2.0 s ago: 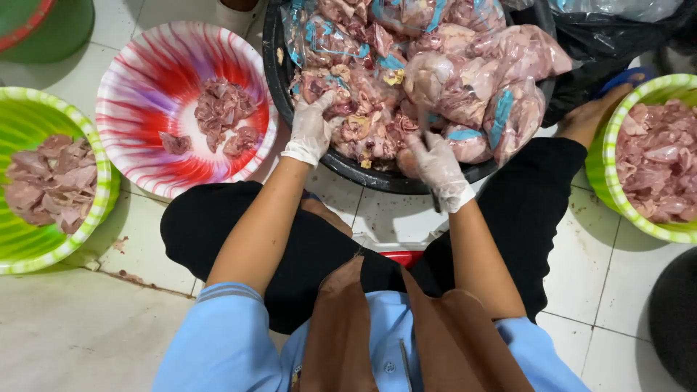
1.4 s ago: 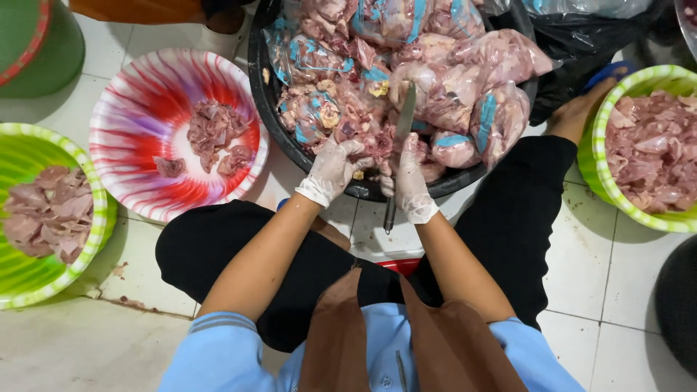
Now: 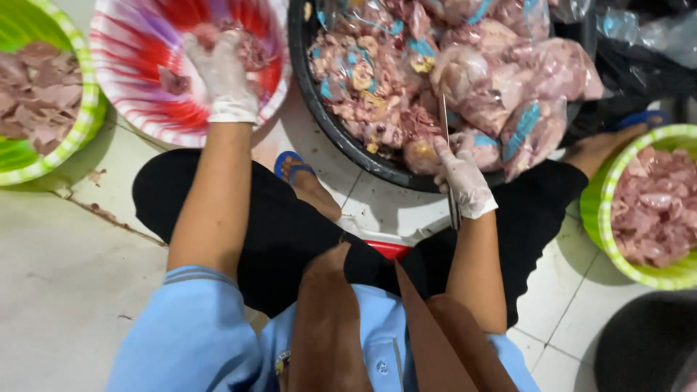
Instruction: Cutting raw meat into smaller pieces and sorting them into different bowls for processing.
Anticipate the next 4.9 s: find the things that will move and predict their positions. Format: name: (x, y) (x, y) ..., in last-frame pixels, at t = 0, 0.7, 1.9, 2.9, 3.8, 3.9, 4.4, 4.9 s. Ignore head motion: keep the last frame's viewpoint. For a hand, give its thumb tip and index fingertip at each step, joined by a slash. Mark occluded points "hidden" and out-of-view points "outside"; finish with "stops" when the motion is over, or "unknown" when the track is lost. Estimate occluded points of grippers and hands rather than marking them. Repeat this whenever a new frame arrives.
metal kitchen knife: (448, 155) (457, 155) (431, 124) (414, 123) (440, 130) (440, 128) (414, 116) (448, 122)
small raw meat piece: (209, 38) (234, 44) stops
pink raw meat slice: hidden (390, 112) (399, 115) (375, 136) (389, 144) (387, 141) (392, 131) (385, 150)
left hand: (197, 59)/(209, 48) (395, 131)/(399, 123) (407, 80)/(413, 91) (398, 122)/(396, 126) (402, 134)/(402, 131) (408, 135)/(407, 132) (397, 137)/(394, 133) (396, 148)/(394, 146)
right hand: (438, 138)/(445, 145) (445, 149)/(447, 144) (403, 122)/(415, 113) (415, 121)/(411, 112) (462, 109)/(422, 126) (453, 113)/(424, 117) (408, 118)/(407, 122) (447, 117)/(439, 132)

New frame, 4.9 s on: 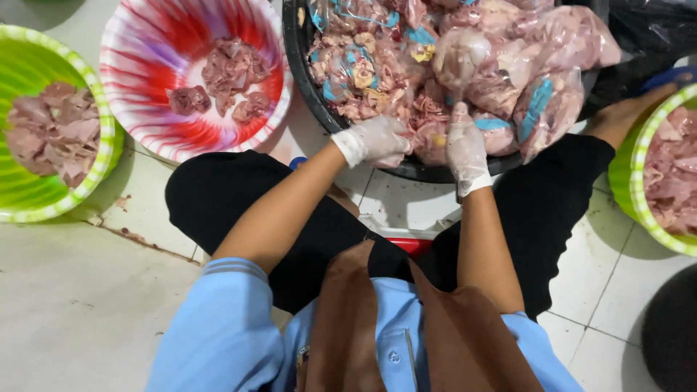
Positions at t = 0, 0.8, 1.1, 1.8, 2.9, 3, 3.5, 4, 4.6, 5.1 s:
metal kitchen knife: (458, 112) (397, 127) (454, 132) (479, 131) (457, 111) (452, 115) (449, 105) (414, 113) (442, 109) (455, 106)
pink raw meat slice: (396, 148) (360, 147) (264, 74) (231, 63) stops
raw chicken piece with bone and skin: hidden hidden hidden (392, 109) (436, 105) (430, 109) (418, 102) (393, 112) (405, 108) (396, 114)
left hand: (408, 146)/(406, 144) (377, 150)/(380, 143) (293, 95)/(293, 83) (398, 121)/(399, 118) (420, 111)/(458, 87) (415, 105)/(455, 78) (422, 92)/(423, 86) (398, 121)/(409, 95) (407, 99)/(404, 82) (405, 120)/(399, 98)
right hand: (458, 107)/(450, 123) (408, 136)/(404, 122) (451, 113)/(442, 120) (480, 126)/(487, 125) (435, 119)/(441, 107) (427, 121)/(435, 110) (418, 113)/(432, 103) (418, 118)/(420, 89) (411, 117)/(421, 102) (439, 112)/(437, 100)

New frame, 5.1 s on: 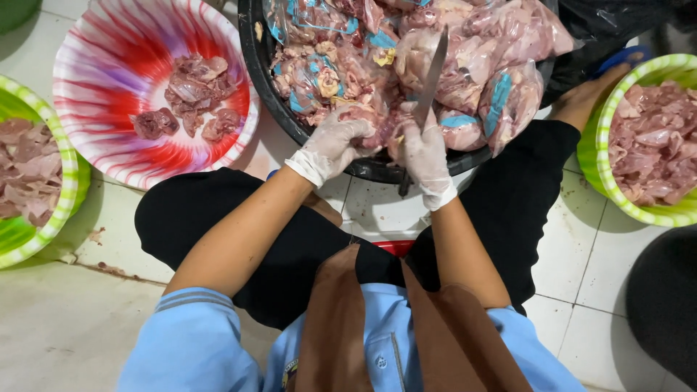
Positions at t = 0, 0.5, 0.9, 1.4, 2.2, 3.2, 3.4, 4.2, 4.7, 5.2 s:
metal kitchen knife: (421, 112) (391, 119) (394, 114) (377, 158) (384, 131) (381, 130) (373, 128) (414, 142) (390, 138) (386, 133)
raw chicken piece with bone and skin: (365, 125) (360, 122) (368, 141) (365, 145) (374, 139) (356, 148) (356, 152) (344, 120) (333, 112) (335, 113)
left hand: (375, 130)/(367, 109) (375, 134)/(370, 113) (380, 125)/(374, 121) (379, 123)/(373, 113) (380, 113)/(377, 108) (373, 117)/(359, 135) (369, 134)/(361, 139) (354, 93)/(350, 83) (324, 79)/(332, 68) (330, 74)/(341, 73)
right hand: (406, 120)/(404, 108) (382, 116)/(381, 108) (394, 136)/(395, 115) (373, 142)/(369, 158) (379, 128)/(377, 104) (378, 130)/(376, 113) (371, 133)/(373, 116) (406, 126)/(404, 114) (383, 141)/(375, 127) (378, 137)/(384, 116)

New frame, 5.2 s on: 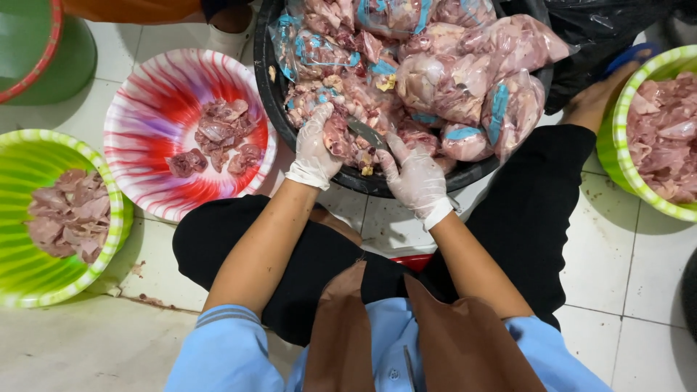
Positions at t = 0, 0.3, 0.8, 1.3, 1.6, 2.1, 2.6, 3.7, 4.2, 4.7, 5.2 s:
metal kitchen knife: (388, 150) (372, 152) (380, 153) (377, 152) (379, 154) (383, 155) (375, 167) (385, 159) (391, 160) (398, 159) (416, 165)
raw chicken piece with bone and skin: (339, 136) (333, 132) (340, 136) (349, 136) (340, 136) (350, 142) (346, 136) (346, 134) (329, 128) (340, 138) (356, 140)
left hand: (331, 103)/(341, 101) (327, 100)/(337, 102) (330, 102)/(342, 99) (334, 103)/(342, 98) (328, 102)/(343, 96) (337, 109)/(345, 105) (330, 106)/(341, 101) (333, 110)/(345, 101) (318, 100)/(326, 92) (347, 113)/(350, 97) (353, 104)/(359, 105)
right hand: (380, 154)/(385, 135) (371, 154)/(369, 141) (378, 158)/(378, 145) (375, 156)/(375, 144) (379, 158)/(377, 147) (373, 159)/(379, 145) (370, 157)/(366, 159) (383, 147)/(382, 142) (387, 158)/(380, 150) (377, 157)/(384, 149) (404, 159)/(403, 151)

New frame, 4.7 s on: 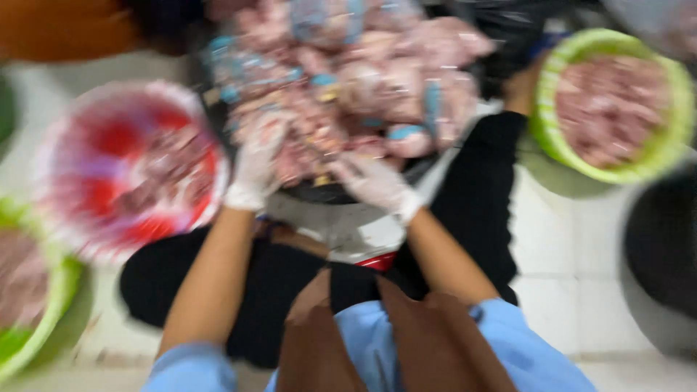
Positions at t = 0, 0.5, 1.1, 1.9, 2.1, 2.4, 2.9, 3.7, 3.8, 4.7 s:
metal kitchen knife: (346, 166) (363, 169) (341, 161) (352, 160) (345, 168) (346, 165) (360, 171) (355, 157) (355, 158) (343, 149)
raw chicken piece with bone and skin: (286, 152) (302, 153) (297, 153) (303, 152) (297, 147) (301, 153) (296, 152) (307, 145) (307, 146) (322, 167)
left hand: (289, 128)/(291, 112) (294, 118)/(300, 118) (291, 119)/(297, 121) (296, 123)/(302, 111) (291, 117)/(298, 113) (297, 118)/(305, 120) (289, 117)/(295, 121) (308, 122)/(300, 128) (310, 122)/(304, 127) (330, 153)/(328, 161)
right hand: (324, 166)/(332, 158) (349, 165)/(350, 157) (349, 165)/(337, 162) (346, 160)/(342, 155) (344, 167)/(336, 160) (351, 168)/(343, 157) (342, 167)/(349, 158) (352, 158)/(347, 153) (356, 160)/(346, 161) (341, 152)/(343, 147)

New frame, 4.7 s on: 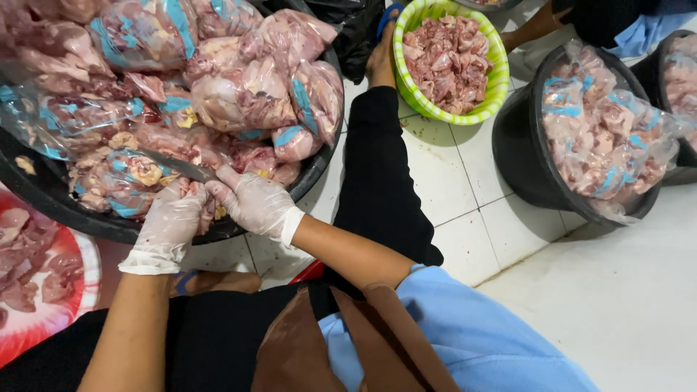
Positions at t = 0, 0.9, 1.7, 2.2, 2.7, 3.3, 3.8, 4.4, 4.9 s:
metal kitchen knife: (215, 180) (244, 151) (232, 155) (214, 172) (204, 201) (227, 178) (240, 184) (205, 214) (221, 195)
raw chicken piece with bone and skin: (203, 205) (196, 178) (199, 180) (190, 180) (175, 175) (179, 189) (176, 197) (193, 195) (193, 206)
left hand: (205, 186)/(207, 195) (207, 166)/(205, 156) (198, 172)/(190, 168) (145, 162)/(182, 168) (186, 209)/(167, 159) (184, 213)/(175, 171) (182, 219)/(171, 167) (198, 227)/(188, 185) (202, 206)/(190, 187)
right hand: (212, 185)/(215, 177) (235, 137)/(228, 142) (207, 174)/(213, 170) (193, 175)/(198, 170) (205, 210)/(199, 199) (221, 189)/(220, 181) (220, 187)/(223, 181) (191, 211)/(194, 214) (199, 193)/(209, 202)

